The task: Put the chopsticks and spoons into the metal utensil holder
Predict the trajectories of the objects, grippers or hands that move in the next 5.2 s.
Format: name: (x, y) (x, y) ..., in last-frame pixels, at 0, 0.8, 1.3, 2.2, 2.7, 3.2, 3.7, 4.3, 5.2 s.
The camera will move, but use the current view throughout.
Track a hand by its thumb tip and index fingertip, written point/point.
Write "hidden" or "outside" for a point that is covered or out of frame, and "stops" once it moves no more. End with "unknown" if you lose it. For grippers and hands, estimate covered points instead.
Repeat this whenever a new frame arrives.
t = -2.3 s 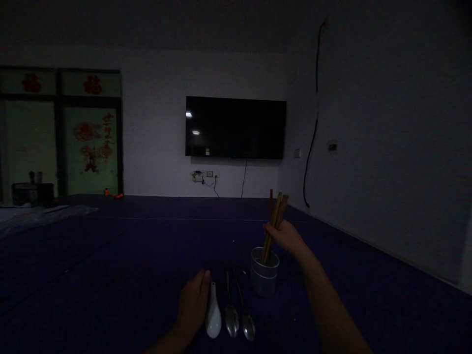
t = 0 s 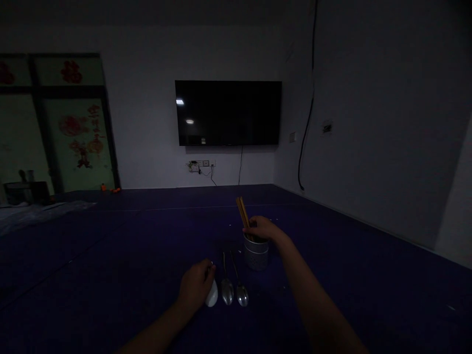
white ceramic spoon: (212, 291) (214, 279) (212, 281) (222, 274) (223, 275) (222, 265) (220, 261) (272, 230) (263, 237)
left hand: (213, 266)/(214, 273) (223, 278)/(214, 270) (215, 280)/(213, 267) (219, 284)/(223, 277) (222, 281)/(225, 274) (210, 278)/(218, 251) (213, 271)/(222, 256) (221, 277)/(225, 270) (222, 279)/(226, 279)
right hand: (242, 232)/(245, 230) (221, 266)/(223, 273) (229, 269)/(230, 276) (227, 261)/(227, 274) (227, 255)/(228, 268) (231, 253)/(231, 265) (228, 256)/(224, 256) (286, 229)/(281, 231) (264, 235)/(262, 239)

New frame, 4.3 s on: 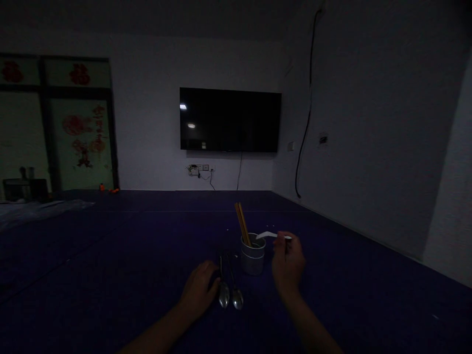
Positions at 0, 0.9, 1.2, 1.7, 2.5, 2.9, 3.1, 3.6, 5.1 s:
white ceramic spoon: (268, 235) (260, 242) stops
metal spoon: (223, 285) (223, 285) (223, 285) (223, 285) (223, 285) (223, 285) (223, 285) (224, 281) (213, 280)
left hand: (218, 280)/(222, 274) (218, 282)/(222, 283) (219, 283)/(221, 284) (218, 283)/(221, 285) (220, 283)/(220, 287) (219, 283)/(220, 287) (219, 282)/(221, 287) (225, 291)/(229, 288) (217, 280)/(217, 281)
right hand: (281, 235)/(277, 237) (260, 240)/(258, 244) (259, 242)/(258, 246) (257, 241)/(258, 247) (221, 282)/(225, 289) (226, 281)/(233, 287) (228, 278)/(234, 284) (233, 280)/(237, 283) (236, 282)/(236, 286)

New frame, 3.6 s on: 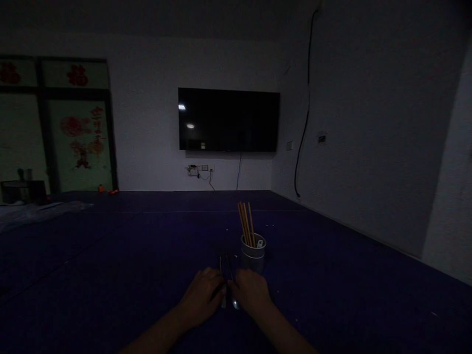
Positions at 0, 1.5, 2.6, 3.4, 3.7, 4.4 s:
metal spoon: (234, 293) (233, 288) (230, 284) (226, 272) (224, 269) (223, 270)
metal spoon: (222, 282) (211, 281) (209, 266) stops
left hand: (224, 291)/(229, 288) (216, 280)/(217, 281) (226, 288)/(223, 291) (228, 295)/(227, 295) (228, 297)/(227, 297) (226, 298)/(228, 300)
right hand: (233, 281)/(237, 283) (236, 282)/(236, 286) (232, 279)/(232, 285) (229, 275)/(228, 281) stops

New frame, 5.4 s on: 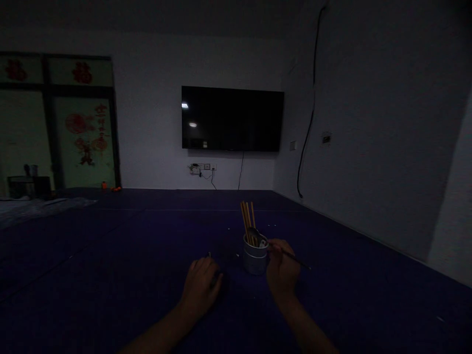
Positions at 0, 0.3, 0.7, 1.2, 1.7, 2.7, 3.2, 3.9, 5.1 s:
metal spoon: (274, 248) (280, 240) (274, 238) (270, 237) stops
metal spoon: (211, 275) (212, 278) (212, 278) (211, 278) (211, 278) (211, 277) (210, 275) (212, 272) (285, 240)
left hand: (219, 275)/(219, 275) (215, 275)/(216, 277) (215, 277)/(216, 278) (214, 277)/(215, 279) (215, 277)/(215, 279) (214, 276)/(215, 278) (217, 280)/(212, 273) (214, 274)/(218, 270) (228, 293)/(233, 293)
right hand: (276, 247)/(264, 247) (282, 237)/(271, 237) (276, 234)/(267, 239) (271, 230)/(266, 241) (265, 233)/(261, 239) (268, 232)/(271, 227) (221, 271)/(219, 277) (219, 279)/(219, 284) (293, 244)/(280, 238)

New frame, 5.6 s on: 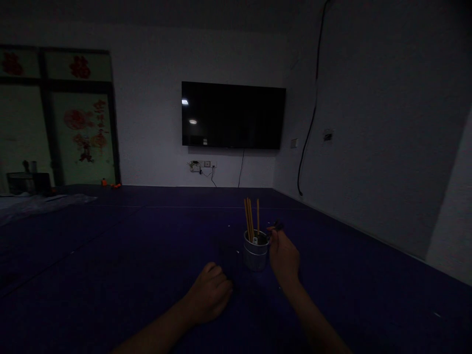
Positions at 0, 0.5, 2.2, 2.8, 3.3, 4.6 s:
metal utensil holder: (255, 251) (255, 251) (257, 250) (259, 249) hidden (283, 248)
right hand: (273, 231)/(267, 232) (264, 236)/(262, 243) (266, 243)/(264, 234) (251, 249)/(262, 235) unknown

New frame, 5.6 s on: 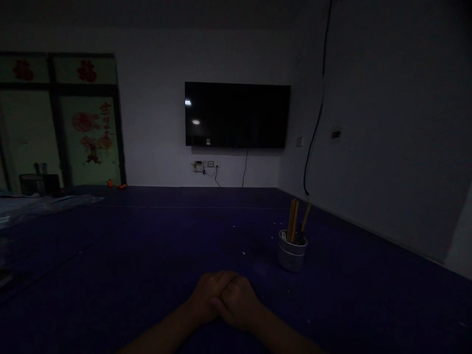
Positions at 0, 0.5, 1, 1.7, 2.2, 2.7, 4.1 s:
left hand: (233, 298)/(239, 280) (234, 300)/(239, 284) (232, 298)/(232, 292) (230, 296)/(227, 294) (230, 296)/(227, 295) (231, 286)/(227, 291) (233, 284)/(227, 295)
right hand: (210, 303)/(214, 298) (210, 303)/(216, 300) (211, 302)/(217, 301) (210, 301)/(218, 302) (210, 301)/(218, 302) (221, 281)/(226, 291) (279, 242)/(284, 231)

